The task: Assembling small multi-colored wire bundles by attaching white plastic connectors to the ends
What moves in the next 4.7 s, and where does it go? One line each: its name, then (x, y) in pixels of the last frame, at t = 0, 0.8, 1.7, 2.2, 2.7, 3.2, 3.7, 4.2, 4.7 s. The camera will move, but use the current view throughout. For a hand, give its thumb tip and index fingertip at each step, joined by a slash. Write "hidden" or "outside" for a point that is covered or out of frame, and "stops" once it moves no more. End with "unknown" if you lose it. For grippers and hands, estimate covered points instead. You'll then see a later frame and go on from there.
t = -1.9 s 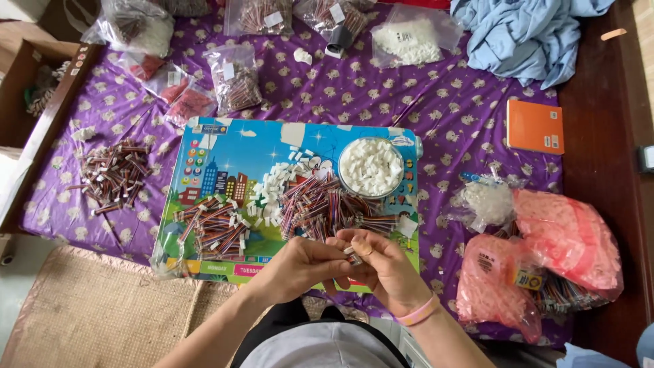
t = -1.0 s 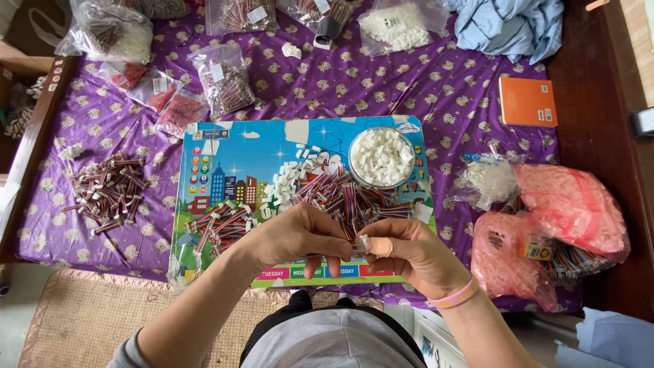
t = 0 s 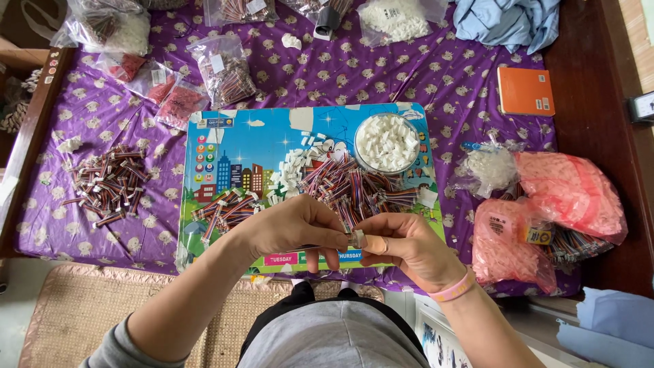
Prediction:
multi-colored wire bundle: (349, 239) (347, 234) (346, 223) (347, 221) (347, 209) (348, 213) (346, 214) (335, 221) hidden
small white plastic connector: (359, 238) (354, 236) (354, 225) (353, 224) (360, 212) (358, 215) (356, 215) (341, 222) hidden
left hand: (347, 247)/(354, 247) (349, 242)/(346, 251) (338, 223)/(347, 232) (343, 221)/(343, 237) (353, 207)/(346, 209) (346, 213)/(335, 215) (341, 220)/(332, 223) (332, 227)/(327, 231) (273, 208)/(271, 200)
right hand: (360, 240)/(353, 230) (350, 236)/(349, 230) (355, 225)/(352, 218) (348, 226)/(349, 221) (361, 216)/(358, 210) (362, 219)/(357, 212) (357, 219)/(354, 213) (346, 226)/(343, 222) (397, 152)/(400, 140)

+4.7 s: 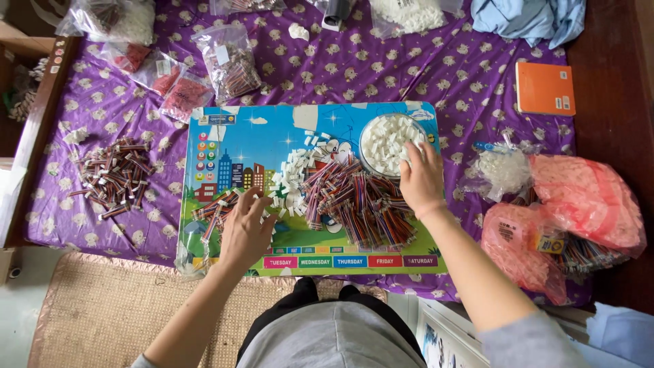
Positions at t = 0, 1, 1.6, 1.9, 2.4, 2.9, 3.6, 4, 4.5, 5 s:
handful of white plastic connectors: hidden (403, 158) (376, 200) (380, 208) (386, 224) (394, 241) hidden hidden hidden (378, 241)
multi-colored wire bundle: hidden hidden hidden (407, 202) (410, 212) (375, 209) (353, 222) (366, 226) (355, 225) (349, 228)
left hand: (272, 213)/(271, 204) (309, 230)/(308, 228) (364, 208)/(365, 206) (320, 211)/(321, 214) (344, 228)/(344, 230) (380, 216)/(381, 223) (355, 204)/(367, 208) (357, 225)/(365, 233) (349, 218)/(357, 219) (348, 237)/(355, 245)
right hand: (403, 157)/(407, 144) (412, 143)/(405, 135) (372, 182)/(366, 180) (418, 196)/(416, 187) (426, 217)/(420, 214) (377, 224)/(369, 223) (346, 227)/(346, 240) (364, 199)/(348, 202) (356, 196)/(372, 228) (359, 221)/(341, 213)

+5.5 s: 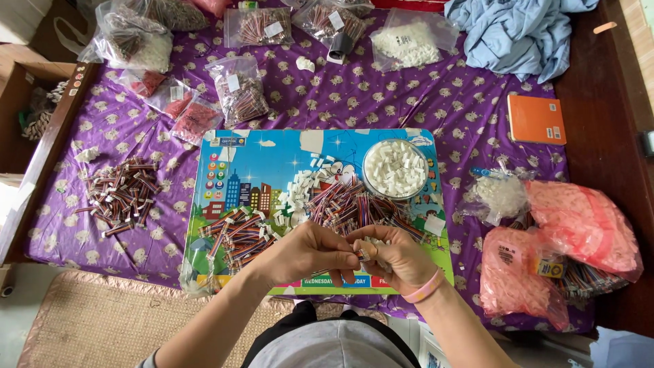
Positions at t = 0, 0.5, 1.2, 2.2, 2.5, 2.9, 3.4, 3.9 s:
multi-colored wire bundle: (358, 256) (357, 261) (350, 255) (347, 258) (344, 258) (344, 253) (343, 241) hidden
left hand: (359, 262)/(359, 269) (357, 274)/(358, 280) (346, 264)/(349, 266) (347, 265)/(347, 266) (343, 265)/(343, 272) (339, 258)/(343, 268) (342, 244)/(337, 249) (271, 227)/(271, 218)
right hand: (358, 248)/(350, 239) (352, 250)/(343, 244) (366, 253)/(357, 242) (353, 259)/(351, 251) (347, 263)/(347, 257) (346, 256)/(347, 251) (349, 248)/(348, 243) (417, 235)/(423, 227)

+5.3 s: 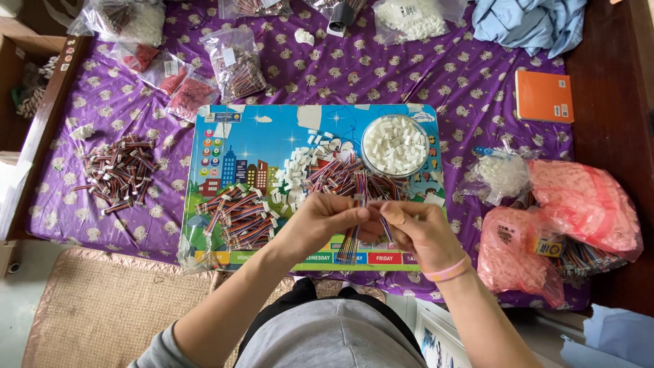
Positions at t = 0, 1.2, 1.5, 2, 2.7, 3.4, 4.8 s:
multi-colored wire bundle: (357, 220) (358, 232) (356, 231) (353, 233) (353, 246) (353, 245) hidden
small white plastic connector: hidden (363, 228) (365, 230) (362, 232) (361, 246) (359, 245) hidden
left hand: (370, 212)/(376, 225) (352, 239)/(358, 245) (351, 235)/(354, 240) (349, 241)/(350, 244) (351, 249)/(354, 253) (349, 247)/(351, 253) (314, 226)/(318, 232)
right hand: (385, 208)/(374, 210) (371, 230)/(361, 225) (368, 233)/(359, 225) (366, 231)/(355, 222) (360, 247)/(357, 241) (358, 246)/(358, 240) (365, 223)/(364, 225)

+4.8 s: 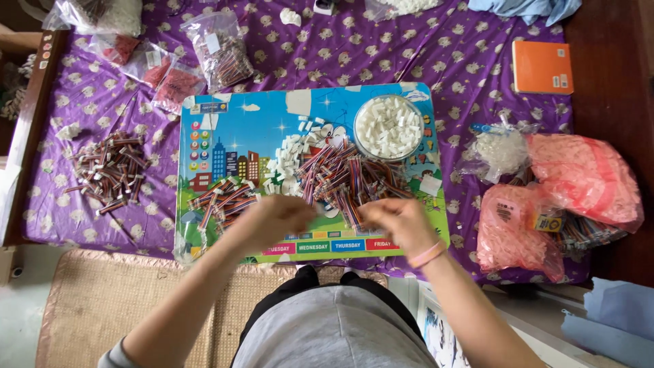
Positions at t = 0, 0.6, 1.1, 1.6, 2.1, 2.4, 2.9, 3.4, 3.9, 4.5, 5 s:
multi-colored wire bundle: hidden hidden hidden hidden (407, 190) (400, 188) (367, 191) (345, 205) (349, 219) (347, 204) (352, 212)
left hand: (309, 214)/(314, 221) (305, 198)/(307, 186) (320, 204)/(324, 196) (322, 209)/(325, 203) (331, 214)/(334, 209) (358, 218)/(368, 217) (377, 207)/(381, 214) (346, 179)/(355, 181) (365, 218)/(365, 229) (346, 205)/(353, 211) (355, 223)/(358, 232)
right hand: (363, 208)/(362, 211) (414, 200)/(416, 190) (428, 228)/(432, 230) (466, 198)/(462, 203) (418, 201)/(418, 193) (413, 204)/(410, 201) (369, 218)/(359, 217) (363, 227)/(360, 227) (357, 192)/(351, 195) (377, 200)/(359, 188) (362, 216)/(355, 210)

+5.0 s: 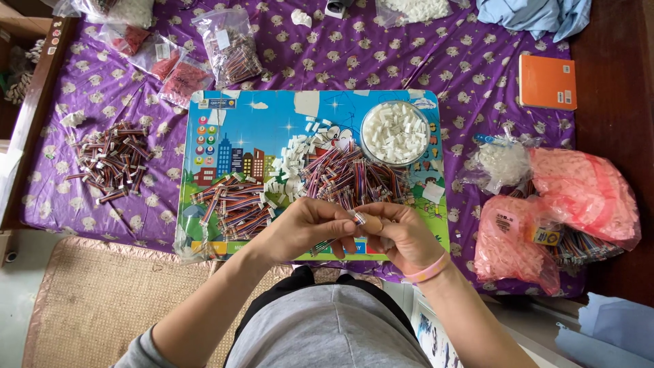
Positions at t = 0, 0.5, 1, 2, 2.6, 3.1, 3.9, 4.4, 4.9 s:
multi-colored wire bundle: (356, 217) (361, 232) (358, 235) (355, 230) (356, 229) (354, 232) (344, 229) hidden hidden
small white plastic connector: (361, 219) (369, 229) (367, 232) (363, 228) (363, 228) (359, 230) (348, 228) hidden hidden
multi-colored wire bundle: hidden hidden hidden hidden hidden hidden hidden (397, 197) (368, 194)
left hand: (359, 228)/(361, 237) (358, 240)/(357, 248) (355, 245)/(355, 250) (349, 229)/(350, 243) (356, 224)/(356, 245) (349, 233)/(350, 252) (341, 232)/(342, 249) (280, 194)/(278, 180) (374, 208)/(378, 204)
right hand: (364, 221)/(357, 214) (380, 232)/(367, 219) (373, 236)/(363, 224) (363, 229)/(361, 222) (364, 229)/(361, 223) (359, 231)/(357, 225) (351, 232)/(348, 228) (397, 201)/(402, 200) (381, 210)/(377, 210)

